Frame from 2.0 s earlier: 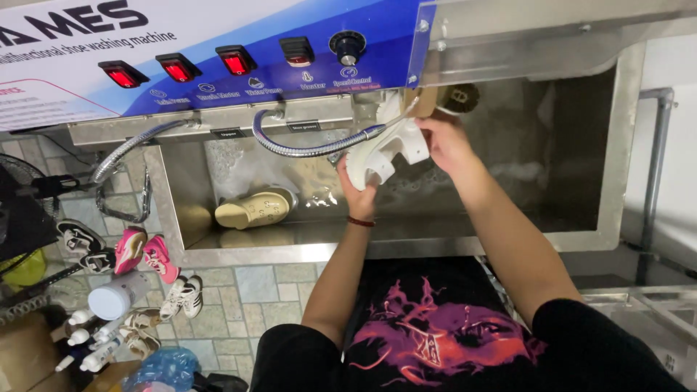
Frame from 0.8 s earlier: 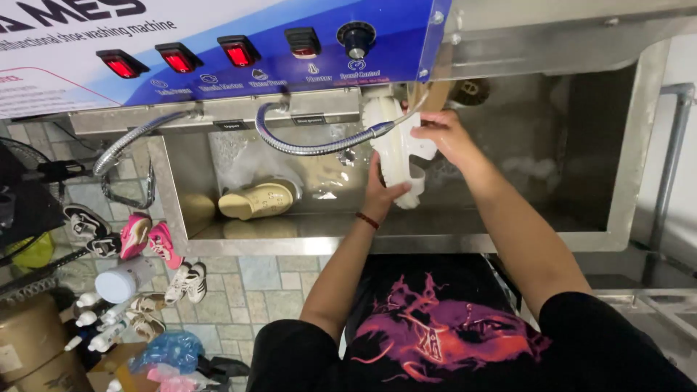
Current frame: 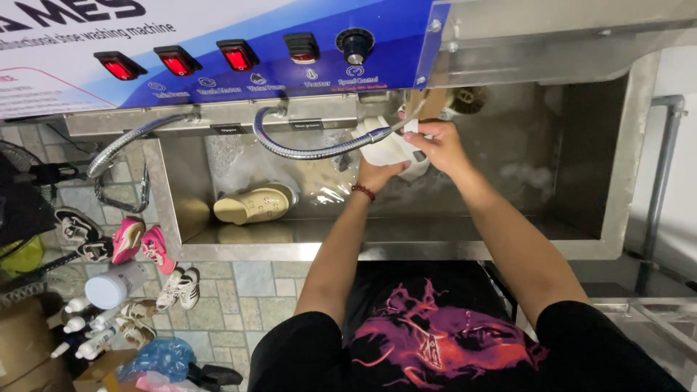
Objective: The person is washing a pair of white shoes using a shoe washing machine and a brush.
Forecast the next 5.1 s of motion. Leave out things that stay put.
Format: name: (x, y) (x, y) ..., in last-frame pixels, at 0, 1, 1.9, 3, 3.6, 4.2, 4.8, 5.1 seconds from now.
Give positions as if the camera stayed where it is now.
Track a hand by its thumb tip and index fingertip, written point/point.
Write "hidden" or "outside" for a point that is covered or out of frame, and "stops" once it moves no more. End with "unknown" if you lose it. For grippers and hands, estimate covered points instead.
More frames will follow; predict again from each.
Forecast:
white platform sandal: (392, 149) (392, 150) (412, 132) (416, 152) (408, 152) (406, 147) (396, 186) (388, 229)
left hand: (407, 164)/(397, 143) (408, 161)/(398, 135) (405, 154)/(390, 125) (399, 124)/(385, 105) (379, 100)/(394, 98) (394, 122)/(396, 107) (392, 214)/(378, 149) (382, 247)/(359, 200)
right hand: (407, 137)/(402, 128) (436, 125)/(422, 120) (451, 131)/(442, 121) (422, 131)/(419, 114) (424, 138)/(419, 121) (430, 137)/(427, 110) (423, 213)/(419, 205) (422, 256)/(418, 255)

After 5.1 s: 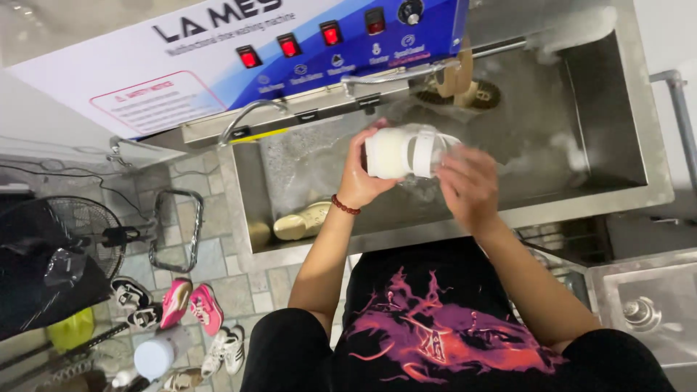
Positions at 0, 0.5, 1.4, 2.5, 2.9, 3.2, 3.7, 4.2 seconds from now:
white platform sandal: (406, 152) (391, 164) (428, 158) (576, 112) (594, 42) (551, 27) (548, 30) (586, 78)
left hand: (404, 178)/(378, 131) (386, 194)/(341, 147) (415, 184)/(395, 152) (531, 91)/(518, 86) (569, 90)/(554, 62) (533, 61)/(523, 60) (521, 61)/(513, 59) (540, 59)/(526, 62)
right hand: (440, 174)/(435, 166) (426, 191)/(446, 148) (421, 194)/(449, 150) (608, 131)/(584, 131) (620, 48)/(610, 32) (569, 11)/outside (561, 16)/outside (596, 99)/(605, 76)

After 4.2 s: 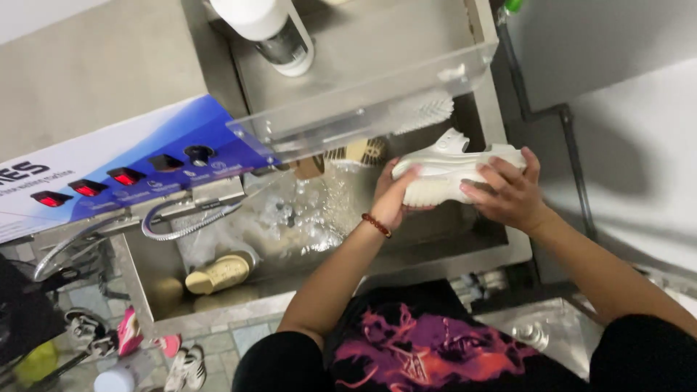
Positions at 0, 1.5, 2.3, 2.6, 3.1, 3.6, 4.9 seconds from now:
white platform sandal: (455, 174) (406, 144) (420, 136) (415, 139) (403, 139) (396, 142) (413, 133)
left hand: (406, 161)/(405, 151) (378, 171)/(356, 148) (399, 168)/(376, 143) (393, 170)/(370, 144) (378, 168)/(354, 143) (345, 202)/(333, 187) (265, 275)/(260, 268)
right hand: (471, 188)/(467, 177) (426, 141)/(413, 132) (465, 116)/(439, 104) (452, 120)/(430, 110) (439, 123)/(418, 116) (432, 129)/(411, 118) (463, 109)/(431, 96)

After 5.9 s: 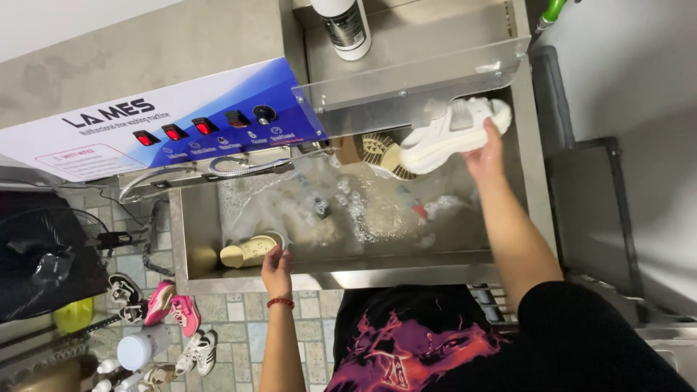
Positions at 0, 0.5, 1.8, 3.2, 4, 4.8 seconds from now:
white platform sandal: (454, 134) (568, 133) (487, 198) (467, 204) (460, 198) (442, 218)
flexible metal water hose: (233, 173) (233, 173) (247, 176) (256, 158) (231, 188) (226, 178)
left hand: (286, 252)/(280, 246) (302, 244)/(296, 235) (329, 157)/(322, 153) (339, 149)/(329, 147) (284, 236)/(289, 230) (233, 182)/(246, 199)
right hand: (489, 119)/(476, 111) (613, 127)/(614, 109) (535, 191)/(519, 178) (514, 191)/(494, 180) (504, 182)/(481, 173) (481, 206)/(464, 194)

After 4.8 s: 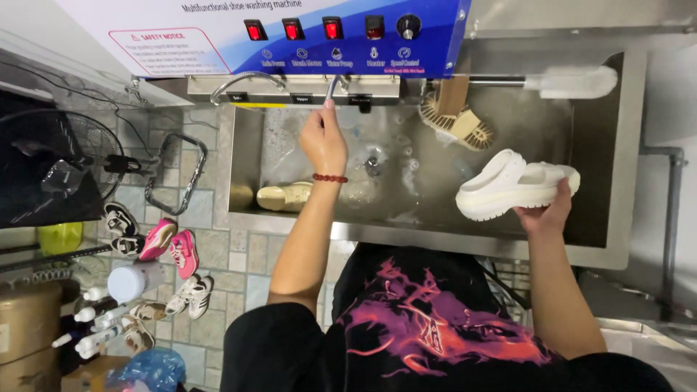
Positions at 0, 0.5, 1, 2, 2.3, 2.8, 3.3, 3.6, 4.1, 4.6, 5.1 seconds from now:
white platform sandal: (515, 186) (510, 189) (501, 193) (538, 171) (575, 145) (612, 132) (614, 109) (642, 112) (586, 103) (595, 102) (611, 101)
flexible metal water hose: (331, 93) (323, 69) (311, 75) (324, 70) stops
left hand: (328, 102)/(331, 126) (310, 74)/(301, 94) (295, 78)/(285, 102) (333, 123)/(311, 116) (502, 180)/(488, 142) (547, 161)/(542, 141) (555, 126)/(554, 116) (594, 117)/(574, 107) (558, 124)/(530, 107) (574, 116)/(542, 101) (589, 115)/(553, 100)
right hand: (567, 177)/(545, 164) (561, 182)/(541, 167) (546, 181)/(528, 169) (601, 165)/(574, 151) (652, 131)/(614, 116) outside/(666, 85) outside/(667, 72) outside (663, 97)/(626, 77) (670, 99)/(631, 77) (686, 101)/(649, 76)

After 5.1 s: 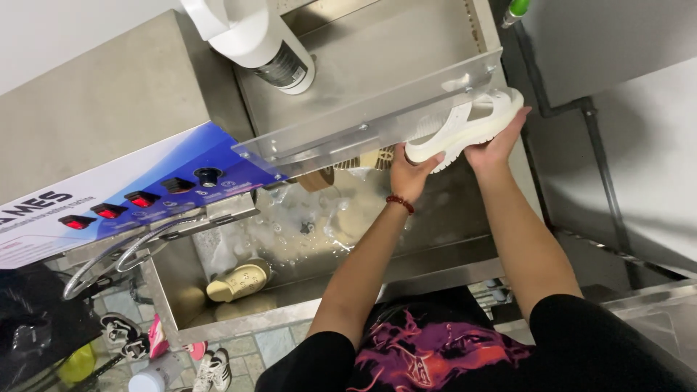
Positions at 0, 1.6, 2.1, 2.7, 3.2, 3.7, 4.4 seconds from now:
white platform sandal: (463, 127) (382, 243) (307, 245) (257, 267) (257, 268) (262, 259) (247, 246)
white spray bottle with black label: (265, 49) (265, 49) (265, 49) (304, 218) (291, 324) (296, 345) (295, 368)
left hand: (441, 155)/(412, 139) (339, 245)/(365, 228) (309, 269)/(294, 238) (238, 298)/(256, 259) (239, 304)/(264, 260) (243, 294)/(269, 252) (226, 276)/(255, 238)
right hand: (530, 109)/(494, 88) (446, 221)/(376, 195) (364, 128)/(377, 91) (289, 304)/(260, 272) (243, 349)/(226, 334) (247, 361)/(229, 348) (262, 387)/(238, 367)

